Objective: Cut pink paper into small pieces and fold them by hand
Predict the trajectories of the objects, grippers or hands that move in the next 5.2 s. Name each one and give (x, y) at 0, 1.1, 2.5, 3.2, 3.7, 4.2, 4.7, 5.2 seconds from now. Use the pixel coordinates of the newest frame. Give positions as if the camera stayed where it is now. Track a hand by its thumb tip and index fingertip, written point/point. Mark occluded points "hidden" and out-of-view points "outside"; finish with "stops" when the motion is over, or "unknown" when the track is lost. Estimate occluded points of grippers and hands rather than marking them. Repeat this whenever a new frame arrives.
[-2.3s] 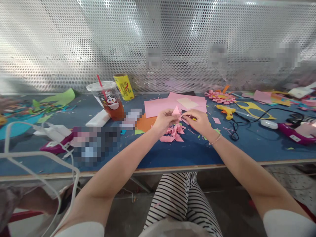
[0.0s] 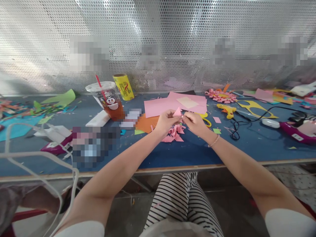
left hand: (183, 118)/(180, 116) (177, 109)/(178, 116) (181, 114)/(179, 115) (180, 117)/(178, 114) (181, 119)/(178, 116) stops
right hand: (183, 118)/(185, 124) (185, 118)/(185, 122) (183, 116)/(183, 118) (182, 117)/(185, 115) (184, 116)/(184, 112) (184, 116)/(182, 110) (183, 117)/(184, 117) (183, 117)/(183, 117)

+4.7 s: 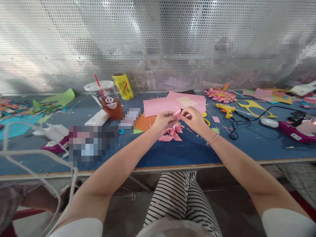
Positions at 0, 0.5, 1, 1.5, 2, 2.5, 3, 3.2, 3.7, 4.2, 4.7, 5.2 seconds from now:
right hand: (181, 116)/(182, 117) (182, 116)/(181, 116) (183, 116)/(182, 116) (181, 116)/(184, 114) (180, 116)/(182, 113) (184, 116)/(178, 114) (184, 117)/(176, 114) stops

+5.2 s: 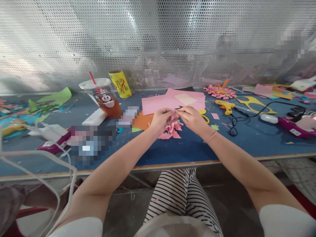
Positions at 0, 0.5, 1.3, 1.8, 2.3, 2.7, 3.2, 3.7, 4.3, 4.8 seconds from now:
right hand: (180, 117)/(174, 113) (180, 118)/(173, 114) (177, 113)/(176, 115) (177, 114)/(177, 118) (179, 112)/(177, 118) (175, 117)/(175, 119) (177, 115)/(178, 118) (181, 111)/(181, 110) (180, 114)/(179, 113) (180, 114)/(180, 115)

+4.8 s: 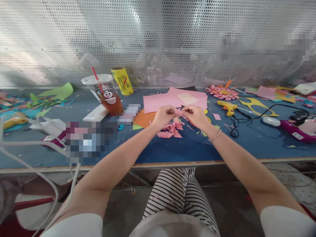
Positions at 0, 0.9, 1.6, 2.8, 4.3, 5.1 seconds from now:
left hand: (180, 115)/(178, 112) (178, 112)/(176, 108) (179, 114)/(179, 111) (179, 117)/(179, 112) (180, 115)/(177, 105) (179, 113)/(180, 112)
right hand: (182, 113)/(182, 114) (183, 118)/(176, 115) (182, 119)/(176, 117) (179, 116)/(179, 115) (184, 114)/(181, 110) (183, 111)/(183, 112)

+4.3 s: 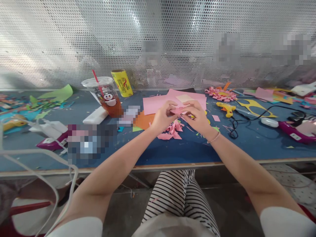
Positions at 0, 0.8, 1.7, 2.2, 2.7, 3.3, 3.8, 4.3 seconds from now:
left hand: (180, 117)/(177, 107) (179, 115)/(180, 114) (180, 113)/(178, 113) (180, 113)/(177, 106) (181, 113)/(177, 109) (180, 112)/(177, 109) (179, 113)/(177, 108) (180, 115)/(179, 111)

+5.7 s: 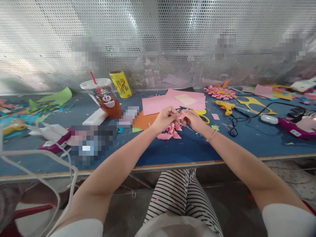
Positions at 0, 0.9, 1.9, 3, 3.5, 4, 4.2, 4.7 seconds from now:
yellow-handled scissors: (201, 115) (201, 115) (197, 117) (200, 113) (213, 117) stops
flat pink paper square: hidden hidden (187, 113) (187, 113) (184, 110) (180, 117) (181, 118) (177, 109)
left hand: (182, 114)/(177, 116) (180, 115)/(175, 117) (173, 121)/(174, 119) (174, 118)/(175, 120) (174, 117)/(175, 115) (175, 115)/(174, 116) (176, 116)/(175, 117) (172, 110)/(169, 110)
right hand: (182, 112)/(183, 119) (177, 118)/(180, 123) (196, 114)/(199, 110) (193, 113)/(196, 108) (192, 108)/(190, 106) (183, 112)/(183, 112) (184, 109)/(184, 111) (192, 107)/(188, 107)

